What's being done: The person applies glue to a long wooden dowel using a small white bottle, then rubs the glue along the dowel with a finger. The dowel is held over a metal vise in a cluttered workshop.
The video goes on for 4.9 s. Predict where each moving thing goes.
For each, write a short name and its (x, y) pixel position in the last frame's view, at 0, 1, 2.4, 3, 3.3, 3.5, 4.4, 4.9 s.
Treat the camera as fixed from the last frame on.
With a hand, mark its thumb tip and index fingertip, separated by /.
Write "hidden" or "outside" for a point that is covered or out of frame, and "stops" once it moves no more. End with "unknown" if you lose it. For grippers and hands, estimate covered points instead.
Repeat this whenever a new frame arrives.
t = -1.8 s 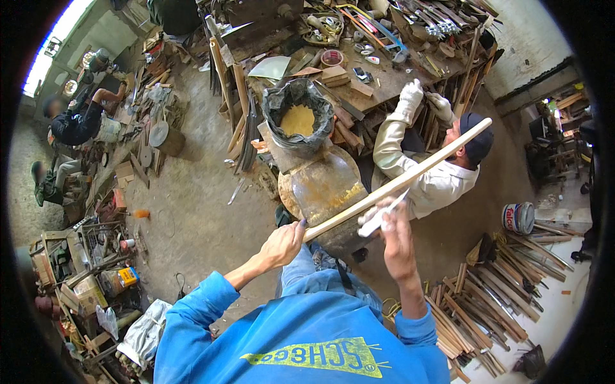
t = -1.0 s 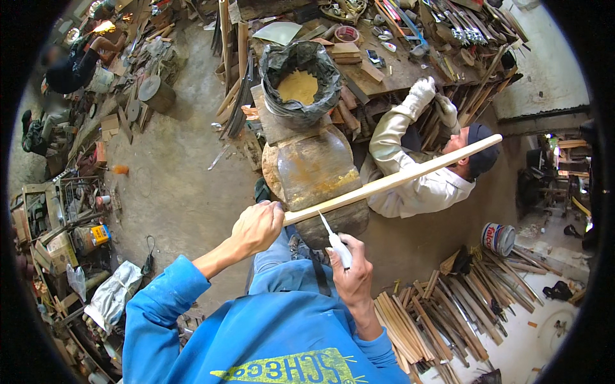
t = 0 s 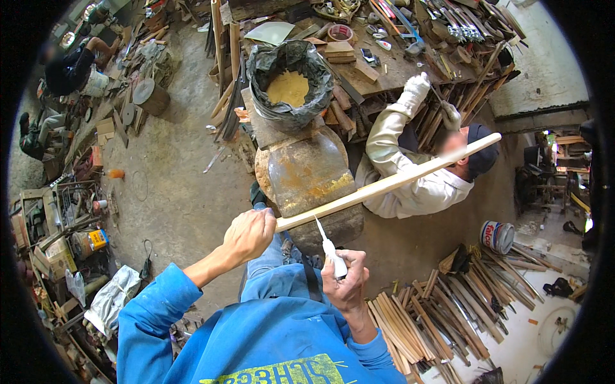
small white glue bottle: (333, 257) (367, 249) (396, 230) (415, 218) (417, 219) (411, 226) (357, 253) (352, 249)
right hand: (324, 261)/(339, 252) (361, 250)/(376, 243) (388, 230)/(400, 228) (412, 218)/(422, 216) (415, 217)/(425, 215) (405, 227)/(415, 225) (352, 254)/(366, 248) (344, 251)/(357, 245)

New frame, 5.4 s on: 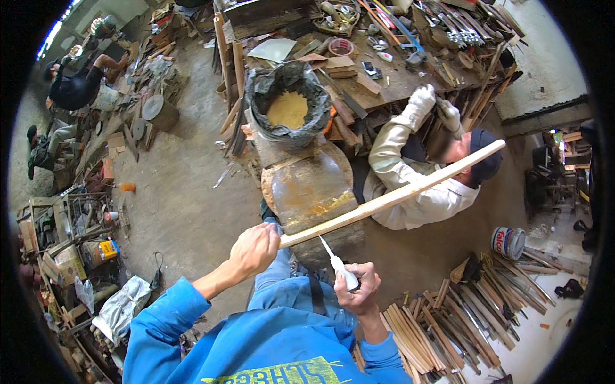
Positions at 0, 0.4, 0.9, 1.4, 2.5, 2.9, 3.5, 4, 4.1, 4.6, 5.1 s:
small white glue bottle: (344, 272) (334, 273) (243, 226) (226, 224) (214, 233) (215, 233) (223, 226) (225, 224) (227, 225) stops
left hand: (275, 232)/(270, 240) (276, 232)/(270, 239) (235, 220)/(252, 210) (240, 222)/(239, 223) (228, 228)/(224, 234) (230, 225)/(226, 231) (235, 217)/(235, 222) (238, 217)/(237, 223) (239, 217)/(238, 223) (242, 218)/(240, 223) (245, 218)/(243, 223)
right hand: (335, 274)/(349, 268) (327, 275)/(339, 270) (247, 231)/(260, 207) (285, 113)/(283, 111) (341, 224)/(341, 219) (362, 217)/(363, 212) (353, 225)/(349, 216) (355, 226)/(355, 216) (349, 235)/(351, 218) (309, 254)/(321, 224) (299, 262)/(300, 238)

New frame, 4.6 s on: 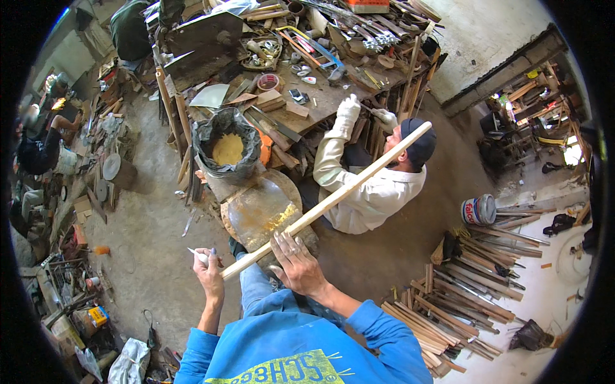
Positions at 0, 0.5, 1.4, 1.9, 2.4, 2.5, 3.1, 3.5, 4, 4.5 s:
small white glue bottle: (202, 257) (204, 258) (200, 258) (205, 259) (207, 257) (207, 257) (207, 258) (208, 257) (201, 252) (215, 132)
left hand: (212, 250)/(211, 255) (215, 249)/(214, 254) (212, 250)/(210, 254) (216, 251)/(214, 255) (217, 251)/(215, 254) (217, 251)/(215, 254) (218, 251)/(215, 255) (219, 250)/(215, 254) (212, 249)/(210, 248) (219, 132)/(215, 125)
right hand: (275, 266)/(278, 238) (267, 273)/(262, 253) (274, 168)/(274, 162) (352, 195)/(350, 189) (338, 205)/(334, 198) (328, 215)/(323, 209) (309, 237)/(310, 211) (356, 162)/(354, 144) (255, 240)/(256, 204) (213, 311)/(195, 299)

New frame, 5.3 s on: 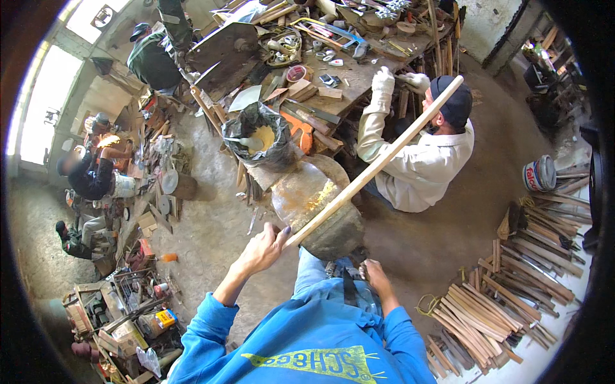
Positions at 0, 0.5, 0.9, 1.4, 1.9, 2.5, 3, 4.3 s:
long wooden dowel: (370, 172) (379, 160) (380, 160) (389, 164) (236, 228) (182, 278) (202, 291) (259, 282)
metal vise handle: (361, 261) (354, 253) (364, 266) (330, 273) (334, 266) stops
left hand: (286, 230)/(276, 235) (294, 232)/(288, 246) (293, 237)/(288, 249) (268, 271)/(260, 273) (225, 288)/(204, 262) (209, 288)/(218, 285) (194, 263)/(199, 262) (232, 316)/(233, 312)
right hand: (364, 259)/(359, 265) (358, 240)/(353, 241) (370, 252)/(364, 267) (310, 263)/(304, 267) (162, 262)/(167, 242) (124, 302)/(121, 293) (173, 324)/(181, 309) (270, 253)/(294, 239)

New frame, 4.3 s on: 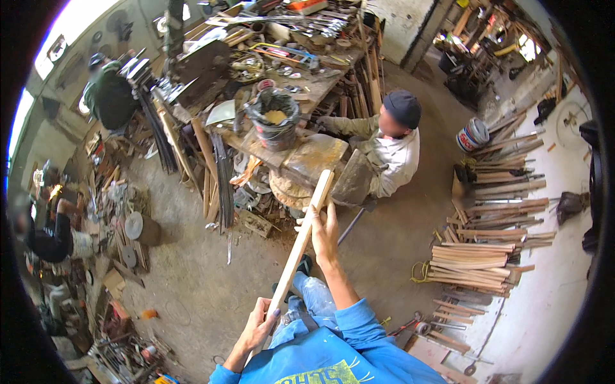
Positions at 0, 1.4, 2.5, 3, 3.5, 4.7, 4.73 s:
long wooden dowel: (293, 261) (233, 152) outside (233, 354) (261, 298) (301, 231) (302, 229)
left hand: (277, 311)/(274, 309) (208, 238)/(228, 214) (292, 181)/(315, 200) (283, 138)/(303, 166) (252, 314)/(259, 311) (301, 237)/(297, 239) (301, 235)/(298, 238)
right hand: (310, 207)/(322, 193) (227, 307)/(226, 284) unknown

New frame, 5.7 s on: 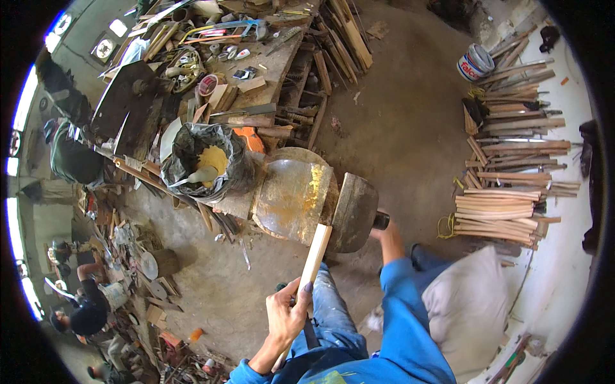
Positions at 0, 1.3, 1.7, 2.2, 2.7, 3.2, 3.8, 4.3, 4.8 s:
long wooden dowel: (304, 291) (305, 288) (302, 292) (301, 290) (300, 294) (301, 300) (308, 296) (302, 313) (295, 323)
metal vise handle: (381, 222) (382, 248) (379, 217) (378, 216) (378, 215) (381, 221) stops
left hand: (309, 284)/(309, 287) (311, 277)/(312, 285) (309, 277)/(306, 276) (309, 276)/(308, 281) (309, 285)/(304, 278) (309, 301)/(309, 290) (315, 295)/(314, 292) (318, 303)/(313, 289) (314, 304)/(311, 289)
right hand: (370, 204)/(361, 204) (398, 275)/(378, 279) (373, 175)/(367, 170) (369, 210)/(365, 205) (370, 213)/(367, 207) (431, 164)/(426, 154) (242, 151)/(238, 136) (237, 157)/(236, 154) (212, 158)/(209, 153)

